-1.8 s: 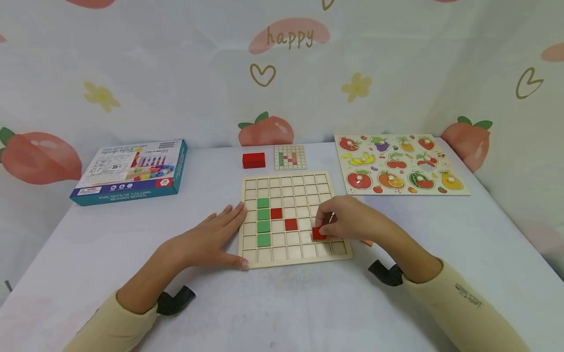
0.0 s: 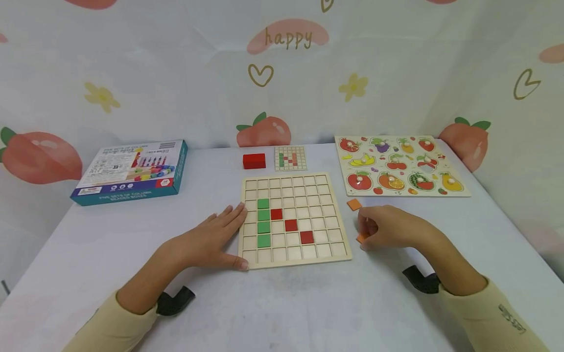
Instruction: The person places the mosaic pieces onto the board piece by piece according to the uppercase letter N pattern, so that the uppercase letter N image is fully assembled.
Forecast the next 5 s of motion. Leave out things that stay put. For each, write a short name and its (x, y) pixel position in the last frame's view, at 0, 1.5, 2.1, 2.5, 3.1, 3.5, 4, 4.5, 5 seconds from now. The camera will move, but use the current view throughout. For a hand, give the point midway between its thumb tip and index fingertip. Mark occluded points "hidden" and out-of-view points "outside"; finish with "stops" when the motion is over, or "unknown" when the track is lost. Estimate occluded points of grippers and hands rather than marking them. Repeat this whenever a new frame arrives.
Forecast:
orange square tile: (362, 239) (340, 227) (309, 223) stops
orange square tile: hidden hidden hidden hidden (367, 227) (367, 227) (367, 227) (366, 226) (352, 220)
right hand: (360, 243) (339, 226) (310, 222) (304, 224) (332, 209) (367, 223) (365, 230) (365, 226) (350, 218)

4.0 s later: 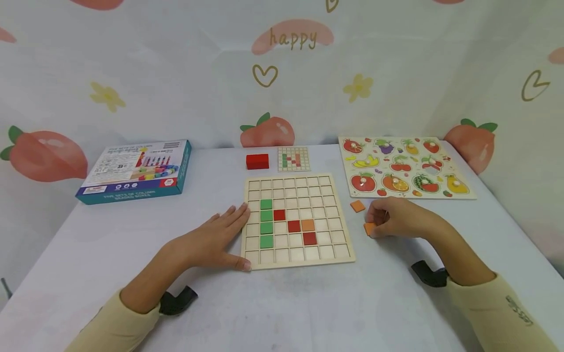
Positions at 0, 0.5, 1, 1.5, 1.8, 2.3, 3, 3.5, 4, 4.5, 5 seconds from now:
orange square tile: (371, 229) (370, 228) (355, 222) (326, 213) (310, 211) (306, 213) stops
orange square tile: (358, 206) (358, 206) hidden hidden hidden hidden (357, 207) (358, 207) (355, 209) (342, 201) (318, 202)
right hand: (368, 231) (369, 227) (354, 219) (326, 211) (310, 210) (305, 213) (356, 205) (358, 209) (357, 207) (342, 199) (318, 199)

